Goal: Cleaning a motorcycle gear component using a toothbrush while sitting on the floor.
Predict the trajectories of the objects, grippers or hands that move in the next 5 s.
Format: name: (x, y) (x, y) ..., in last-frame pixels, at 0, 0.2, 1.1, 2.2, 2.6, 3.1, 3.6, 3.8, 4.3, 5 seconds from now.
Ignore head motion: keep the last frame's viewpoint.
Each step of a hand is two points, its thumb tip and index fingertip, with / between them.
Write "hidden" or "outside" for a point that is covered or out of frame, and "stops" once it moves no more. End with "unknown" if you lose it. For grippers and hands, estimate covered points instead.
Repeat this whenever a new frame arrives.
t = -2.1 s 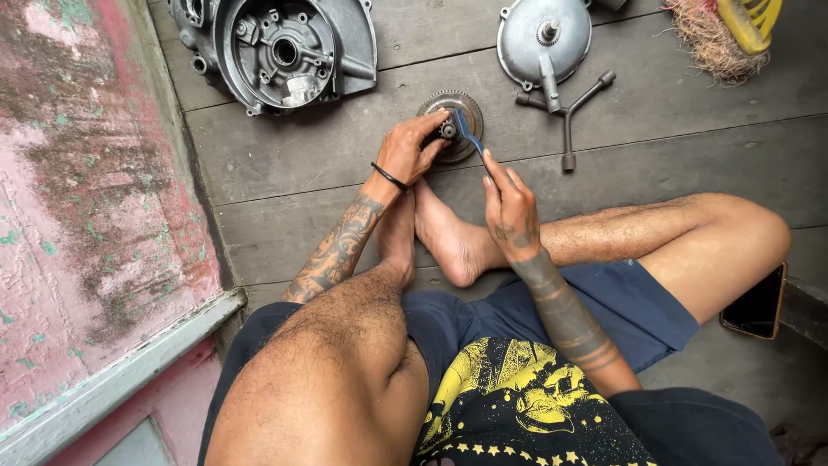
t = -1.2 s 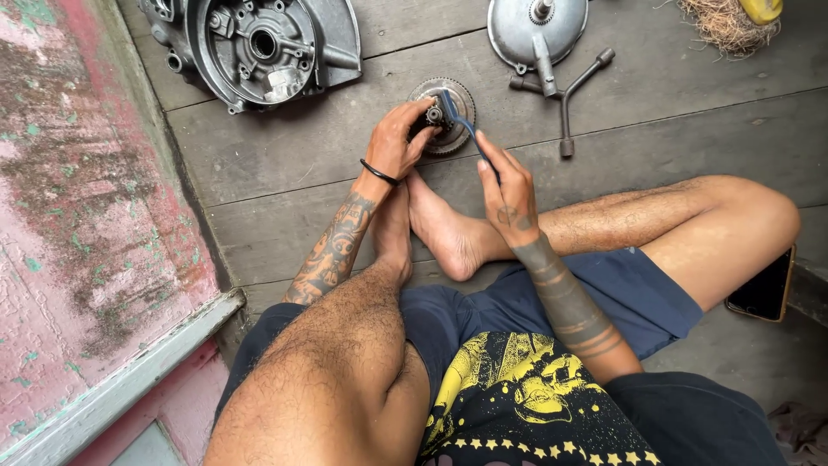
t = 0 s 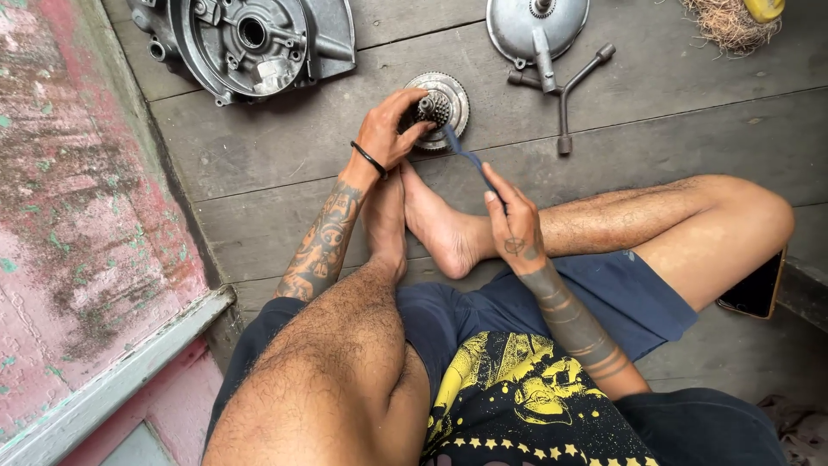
blue toothbrush: (476, 163) (470, 135) (470, 149) (466, 156) (466, 118) (464, 129) (468, 135) (458, 117) (459, 119) (471, 150)
right hand: (492, 190)/(483, 159) (481, 173)/(478, 138) (483, 185)/(475, 153) (483, 188)/(474, 158) (479, 145)/(469, 114) (476, 159)/(469, 127) (481, 165)/(473, 133) (471, 150)/(461, 119) (471, 147)/(463, 116) (482, 178)/(475, 149)

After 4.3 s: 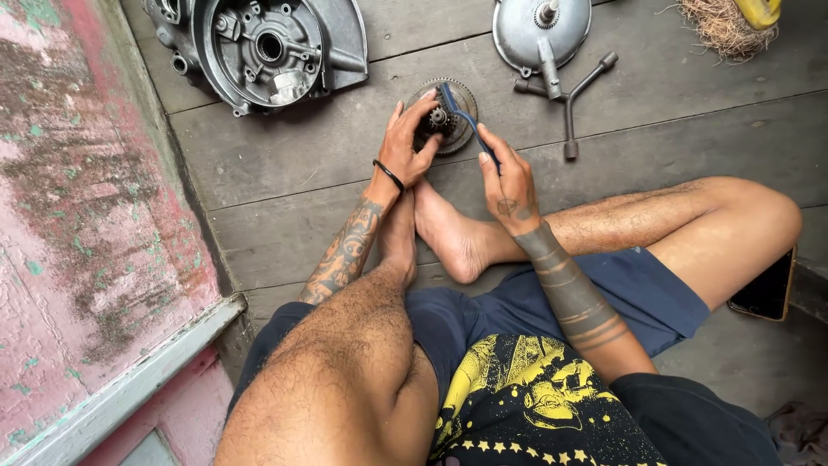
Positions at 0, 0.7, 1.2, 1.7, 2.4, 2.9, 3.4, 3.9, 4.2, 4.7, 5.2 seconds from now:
blue toothbrush: (474, 126) (484, 157) (522, 120) (521, 122) (521, 112) (524, 109) (527, 119) (530, 119) (531, 115) (525, 120) (519, 121)
left hand: (440, 138)/(437, 103) (434, 130)/(438, 98) (444, 134)/(434, 101) (445, 134)/(437, 97) (428, 111)/(419, 96) (420, 113)/(409, 93) (424, 130)/(411, 104) (422, 125)/(408, 103) stops
right hand: (485, 153)/(477, 123) (495, 184)/(488, 156) (527, 149)/(529, 124) (522, 153)/(526, 128) (526, 145)/(526, 126) (535, 139)/(533, 113) (541, 140)/(536, 118) (543, 140)/(539, 118) (545, 140)/(540, 120) (541, 142)/(535, 123) (537, 143)/(528, 125)

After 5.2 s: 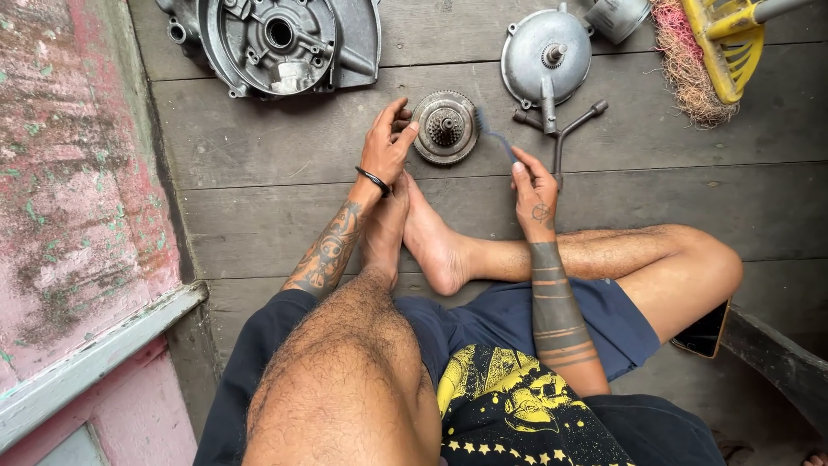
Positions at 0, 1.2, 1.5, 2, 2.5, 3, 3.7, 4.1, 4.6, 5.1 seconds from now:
blue toothbrush: (505, 141) (511, 139) (505, 139) (501, 140) (501, 140) (508, 139) (550, 148) (603, 163) (595, 144) (492, 184)
left hand: (416, 126)/(404, 100) (404, 120)/(400, 100) (413, 129)/(404, 103) (416, 129)/(407, 99) (417, 130)/(405, 97) (419, 130)/(411, 105) (360, 138)/(378, 121) (272, 171)/(305, 151) (30, 262)/(106, 182) (54, 426)/(62, 282)
right hand: (518, 165)/(512, 147) (522, 163)/(519, 145) (518, 162)/(513, 146) (513, 162)/(510, 146) (513, 163)/(510, 150) (518, 162)/(516, 151) (565, 167)/(561, 161) (618, 175)/(609, 174) (622, 183)/(609, 166) (520, 208)/(509, 182)

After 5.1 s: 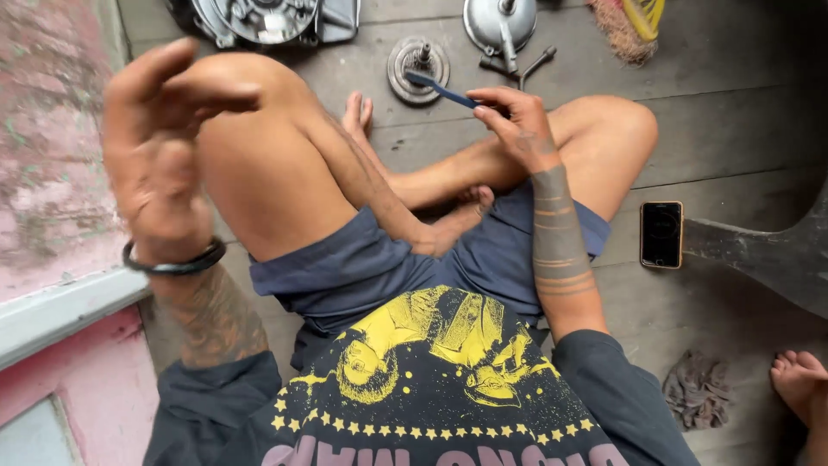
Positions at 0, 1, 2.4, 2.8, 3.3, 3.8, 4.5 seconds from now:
blue toothbrush: (455, 97) (483, 66) (469, 58) (479, 46) stops
left hand: (179, 144)/(178, 46) (394, 80)/(386, 63) (402, 87)/(392, 64) (394, 77)/(382, 48) (394, 74)/(394, 65) (396, 74)/(392, 61) (400, 51)/(386, 48)
right hand: (480, 115)/(469, 93) (499, 67)/(503, 66) (486, 62)/(482, 60) (495, 58)/(494, 52) (495, 60)/(493, 52) (492, 62)/(490, 54) (490, 65)/(489, 54)

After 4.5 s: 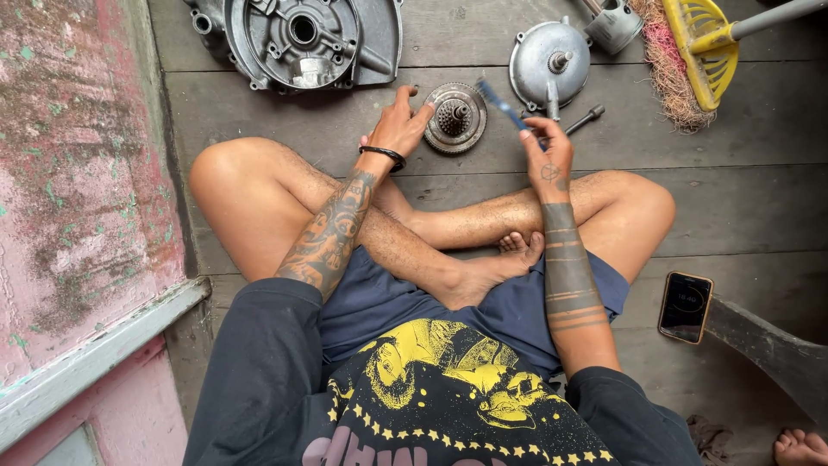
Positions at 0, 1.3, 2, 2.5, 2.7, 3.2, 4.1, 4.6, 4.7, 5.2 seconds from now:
left hand: (432, 106)/(415, 95) (426, 99)/(409, 95) (433, 118)/(414, 90) (431, 118)/(415, 86) (432, 122)/(413, 89) (435, 124)/(411, 90) (417, 127)/(409, 91) (422, 128)/(410, 84) (423, 131)/(414, 76) (425, 125)/(416, 78)
right hand: (523, 133)/(523, 121) (525, 132)/(525, 121) (521, 133)/(514, 124) (521, 135)/(511, 129) (521, 137)/(511, 131) (524, 142)/(510, 138) (526, 142)/(514, 136) stops

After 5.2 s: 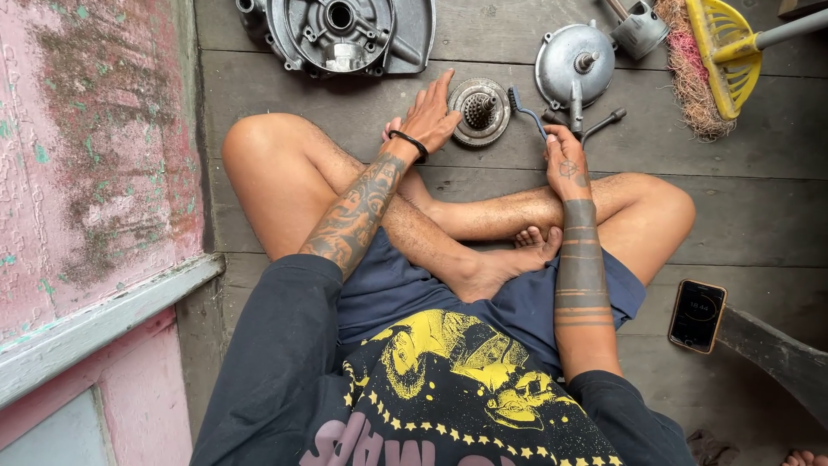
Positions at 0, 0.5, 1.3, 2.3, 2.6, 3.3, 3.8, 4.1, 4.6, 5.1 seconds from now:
left hand: (454, 116)/(449, 71) (456, 118)/(452, 76) (458, 122)/(447, 74) (457, 115)/(447, 73) (447, 104)/(435, 88) (452, 116)/(447, 69) (455, 112)/(445, 69) (454, 116)/(445, 77) (451, 117)/(448, 97) (451, 119)/(446, 97)

